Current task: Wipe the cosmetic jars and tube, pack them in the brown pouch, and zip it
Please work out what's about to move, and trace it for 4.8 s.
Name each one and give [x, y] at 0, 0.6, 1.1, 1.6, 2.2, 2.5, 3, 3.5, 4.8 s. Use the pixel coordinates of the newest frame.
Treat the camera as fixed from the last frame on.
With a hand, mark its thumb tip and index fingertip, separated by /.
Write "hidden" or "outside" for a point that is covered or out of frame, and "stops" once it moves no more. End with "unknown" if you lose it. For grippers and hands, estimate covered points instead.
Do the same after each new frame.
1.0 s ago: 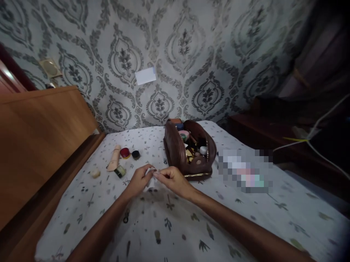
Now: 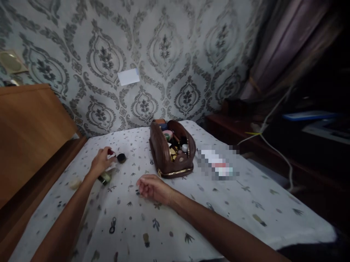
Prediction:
white wipe: [111, 158] [132, 188] [125, 181] [126, 189] [132, 177] [141, 192] [143, 188] [132, 183] [129, 187]
red jar with gold lid: [110, 153] [140, 179] [135, 184] [139, 186] [142, 185] [147, 186] [142, 183] [139, 187] [137, 187]
left hand: [115, 157]/[113, 151] [134, 173]/[134, 171] [129, 170]/[127, 166] [131, 178]/[133, 167] [129, 179]/[133, 170] [131, 191]/[147, 180] [140, 188]/[140, 176] [133, 175]/[134, 174] [138, 175]/[142, 184]
right hand: [140, 178]/[137, 185] [143, 179]/[138, 174] [135, 192]/[136, 182] [137, 195]/[137, 180] [139, 195]/[138, 182] [141, 190]/[140, 187] [141, 193]/[139, 184] [135, 199]/[139, 185] [136, 198]/[134, 178]

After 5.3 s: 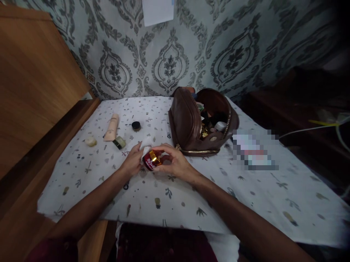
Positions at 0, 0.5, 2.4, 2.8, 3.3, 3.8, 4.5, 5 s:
white wipe: [145, 146] [146, 153] hidden hidden [151, 164] [152, 162] [152, 159] [139, 130]
red jar with gold lid: [151, 159] [157, 151] [220, 96] [208, 105] [206, 111] stops
right hand: [152, 169]/[150, 151] [159, 158]/[160, 144] [216, 105]/[217, 93] [208, 114]/[206, 108] [208, 119]/[204, 106] [208, 118]/[206, 107] [173, 158]/[189, 168] [152, 155]/[160, 163]

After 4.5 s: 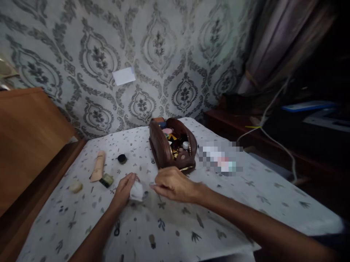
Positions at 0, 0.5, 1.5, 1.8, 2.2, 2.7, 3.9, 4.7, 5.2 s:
white wipe: [136, 191] [122, 164] [146, 187] [141, 190] [136, 190] [143, 194] [139, 185] [137, 183] [136, 191]
small dark jar with black lid: [122, 159] [122, 159] [149, 187] [147, 189] [143, 184] [142, 180] [144, 180] [142, 179] [140, 185]
left hand: [135, 174]/[137, 184] [121, 159]/[121, 155] [144, 179]/[145, 182] [141, 177]/[141, 182] [137, 172]/[139, 174] [145, 184]/[146, 177] [151, 188]/[141, 169] [142, 183]/[138, 169] [137, 176]/[141, 178]
right hand: [151, 185]/[166, 191] [136, 187]/[145, 193] [142, 195]/[141, 182] [139, 204]/[141, 186] [141, 195]/[142, 182] [144, 181]/[142, 182] [142, 183]/[144, 177] [142, 179]/[143, 175] [140, 192]/[140, 180]

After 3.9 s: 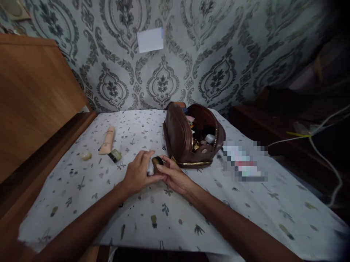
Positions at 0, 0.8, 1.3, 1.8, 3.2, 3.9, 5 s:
white wipe: [150, 167] [148, 165] [148, 173] hidden [150, 157] hidden [149, 162]
left hand: [162, 173]/[154, 152] [154, 167]/[152, 152] [151, 159]/[154, 161] unknown
right hand: [156, 167]/[157, 161] [157, 163]/[157, 159] [153, 176]/[152, 163] [155, 170]/[154, 158] [152, 169]/[156, 159] [153, 170]/[156, 158] [156, 168]/[160, 151]

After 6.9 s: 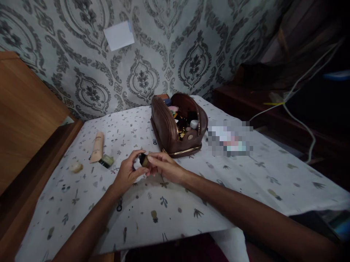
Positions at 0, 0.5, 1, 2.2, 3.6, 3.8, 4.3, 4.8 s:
white wipe: [138, 168] [140, 168] [141, 175] [141, 172] [144, 170] stops
small dark jar with black lid: [144, 160] [144, 161] [145, 165] [161, 146] [190, 116] [187, 121] [185, 122] [184, 120]
left hand: [147, 165]/[145, 153] [151, 168]/[142, 162] [146, 168]/[147, 159] [141, 156]/[140, 166] [145, 153]/[141, 166] stops
right hand: [147, 158]/[143, 164] [144, 163]/[146, 163] [152, 161]/[141, 152] [163, 158]/[160, 140] [190, 120]/[183, 112] [187, 125]/[184, 118] [185, 127]/[186, 121] [185, 124]/[181, 117]

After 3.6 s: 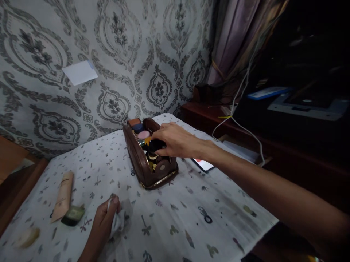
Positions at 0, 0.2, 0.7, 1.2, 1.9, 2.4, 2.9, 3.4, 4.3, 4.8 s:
left hand: [117, 196]/[114, 213] [117, 196]/[114, 213] [118, 197]/[115, 214] [119, 198]/[114, 215] [119, 200]/[115, 216] [120, 200]/[114, 216] [121, 200]/[115, 217] stops
right hand: [156, 150]/[149, 143] [156, 155]/[152, 148] [154, 158]/[154, 151] [154, 154]/[150, 146] [155, 155]/[146, 147] [156, 156]/[151, 150] [157, 151]/[151, 150] [162, 150]/[148, 146] [164, 153]/[153, 160] [164, 158]/[159, 164]

